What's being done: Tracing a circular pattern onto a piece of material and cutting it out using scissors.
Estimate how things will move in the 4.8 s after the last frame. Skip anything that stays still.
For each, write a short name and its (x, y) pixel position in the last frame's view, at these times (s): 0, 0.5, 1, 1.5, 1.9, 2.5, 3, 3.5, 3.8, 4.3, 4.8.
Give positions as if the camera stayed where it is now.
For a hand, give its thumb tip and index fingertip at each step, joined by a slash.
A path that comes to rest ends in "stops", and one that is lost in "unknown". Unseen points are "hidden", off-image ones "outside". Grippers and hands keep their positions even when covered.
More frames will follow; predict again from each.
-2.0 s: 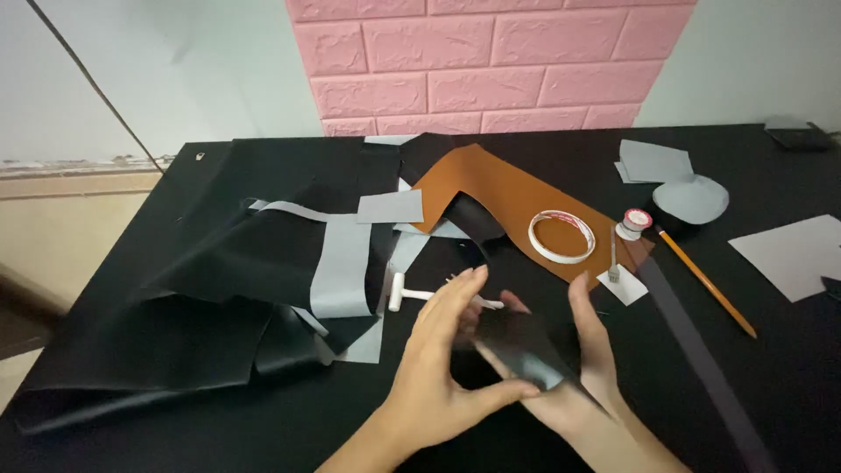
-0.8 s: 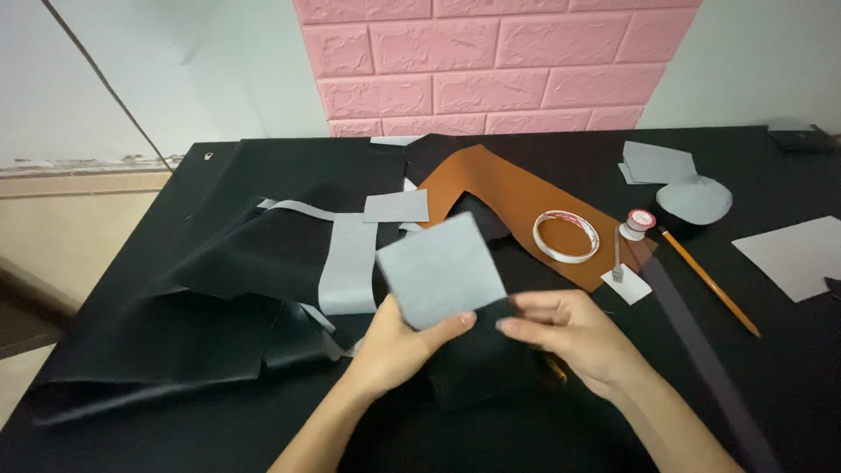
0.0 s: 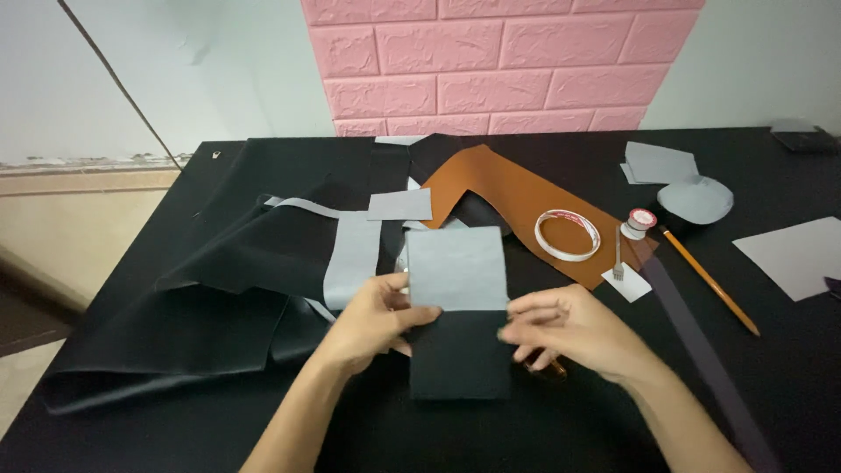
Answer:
half-gray, half-black leather panel: (459, 311) (425, 311) (453, 396) (481, 390) (480, 399) stops
small gray-backed black leather rectangle: (399, 205) (399, 205) (399, 205) (399, 205) (399, 205) (399, 205) (389, 216) (439, 383) (432, 370) (415, 346) (427, 396)
amber-handled scissors: (552, 365) (511, 317) (548, 256) (564, 258) (559, 260) (554, 274) stops
black leather offcut with gray folded strip: (302, 252) (302, 252) (302, 252) (302, 252) (293, 248) (281, 229) (277, 237) stops
left hand: (446, 311)/(442, 296) (406, 306)/(382, 271) (466, 415)/(422, 432) (505, 412)/(496, 344) (396, 279)/(358, 238) (329, 277)/(323, 252) (384, 237)/(393, 218) (447, 373)/(445, 367) (426, 368)/(425, 343) (416, 339)/(423, 333) (435, 398)/(434, 362)
right hand: (503, 338)/(496, 317) (523, 365)/(502, 303) (562, 304)/(538, 247) (592, 297)/(560, 266) (593, 292)/(549, 266) (524, 297)/(509, 278) (536, 285)/(527, 270) (516, 303)/(502, 286) (491, 351)/(456, 327) (486, 360)/(463, 313) (489, 363)/(471, 302)

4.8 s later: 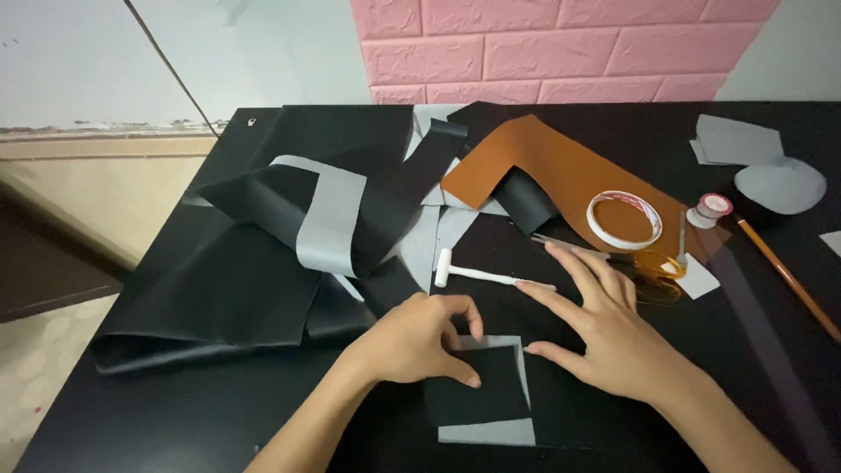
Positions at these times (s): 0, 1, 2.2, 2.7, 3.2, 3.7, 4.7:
small gray-backed black leather rectangle: (476, 386) (474, 392) (477, 393) (477, 392) (476, 393) (477, 380) (454, 386)
orange pencil: (791, 280) (791, 280) (791, 280) (791, 280) (791, 280) (791, 280) outside
left hand: (477, 383)/(476, 345) (482, 387)/(474, 371) (482, 375)/(483, 361) (482, 373)/(486, 357) (486, 379)/(484, 359) (496, 395)/(495, 425) (439, 384)/(466, 388)
right hand: (533, 349)/(517, 285) (529, 346)/(509, 294) (530, 398)/(498, 365) (525, 407)/(501, 357) (526, 408)/(505, 361) (521, 403)/(518, 313) outside

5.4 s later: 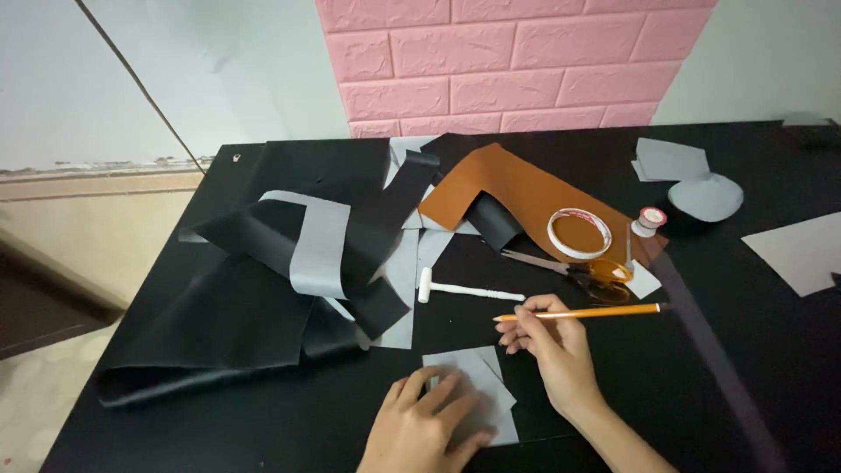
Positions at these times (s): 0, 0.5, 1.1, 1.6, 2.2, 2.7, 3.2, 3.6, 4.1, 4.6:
orange pencil: (582, 313) (572, 309) (573, 335) (539, 413) (532, 419) (529, 422) (595, 400) (526, 360) (504, 355) (504, 356)
left hand: (485, 438)/(477, 402) (492, 422)/(492, 401) (495, 443)/(502, 417) (500, 437)/(508, 408) (509, 440)/(504, 410) (522, 460)/(500, 407) (532, 468)/(498, 402) (539, 465)/(506, 409) (548, 469)/(507, 420) outside/(508, 420)
right hand: (518, 311)/(516, 314) (512, 310)/(509, 316) (515, 313)/(496, 307) (525, 407)/(507, 394) (521, 425)/(506, 396) (519, 417)/(497, 381) (568, 345)/(516, 369) (465, 356)/(477, 362) (451, 356)/(465, 370) (451, 353)/(461, 370)

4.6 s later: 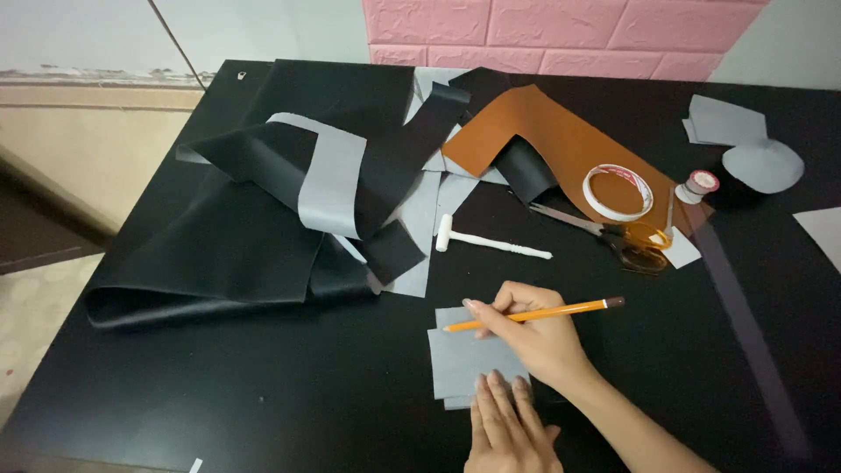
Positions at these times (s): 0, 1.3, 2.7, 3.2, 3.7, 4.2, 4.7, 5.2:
right hand: (470, 307)/(480, 326) (470, 309)/(482, 326) (473, 318)/(494, 337) (490, 327)/(519, 340) (498, 327)/(527, 336) (482, 321)/(512, 345) (482, 331)/(518, 346) (495, 333)/(531, 340)

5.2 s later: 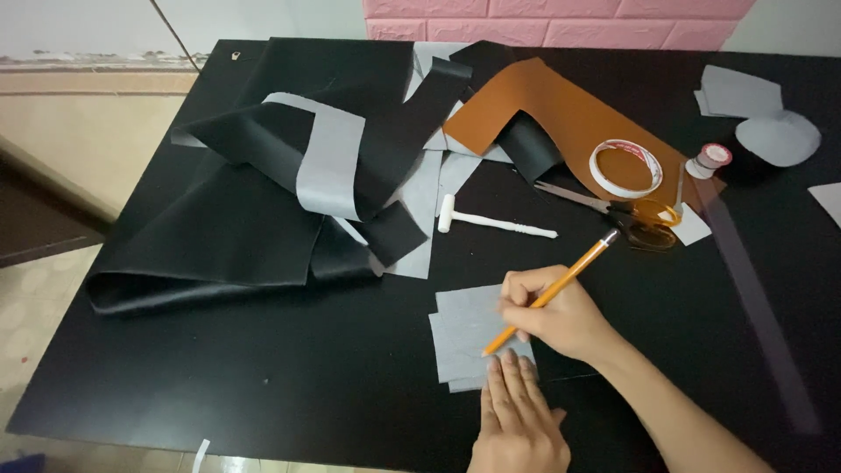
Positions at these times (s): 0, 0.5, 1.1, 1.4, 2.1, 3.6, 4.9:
half-gray, half-black leather panel: (531, 339) (531, 339) (531, 339) (530, 337) (519, 364) stops
orange pencil: (551, 292) (555, 290) (563, 276) (586, 285) (569, 288) (563, 294) (558, 295)
left hand: (555, 414)/(526, 363) (557, 411)/(526, 362) (550, 425)/(522, 366) (514, 408)/(519, 364) (482, 407)/(496, 382) stops
right hand: (500, 313)/(536, 319) (499, 306)/(533, 320) (502, 262)/(530, 293) (531, 263)/(546, 284) (513, 270)/(523, 286) (512, 274)/(519, 299) (503, 279)/(517, 304)

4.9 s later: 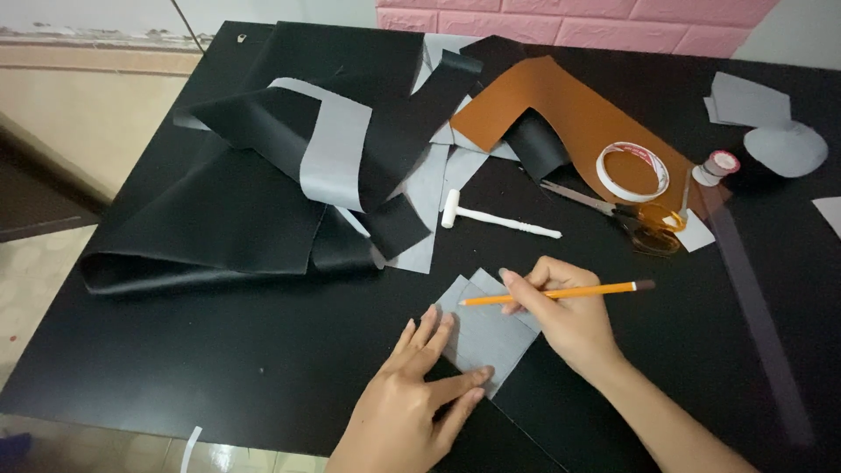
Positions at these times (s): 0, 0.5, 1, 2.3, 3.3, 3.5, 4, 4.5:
orange pencil: (559, 294) (557, 295) (559, 291) (557, 288) (575, 284) (573, 286) (570, 287) (562, 292)
right hand: (504, 276)/(517, 302) (505, 284)/(522, 311) (505, 272)/(516, 297) (506, 284)/(530, 307) (520, 258)/(533, 290) (521, 259)/(531, 288) (518, 263)/(528, 291) (509, 276)/(523, 302)

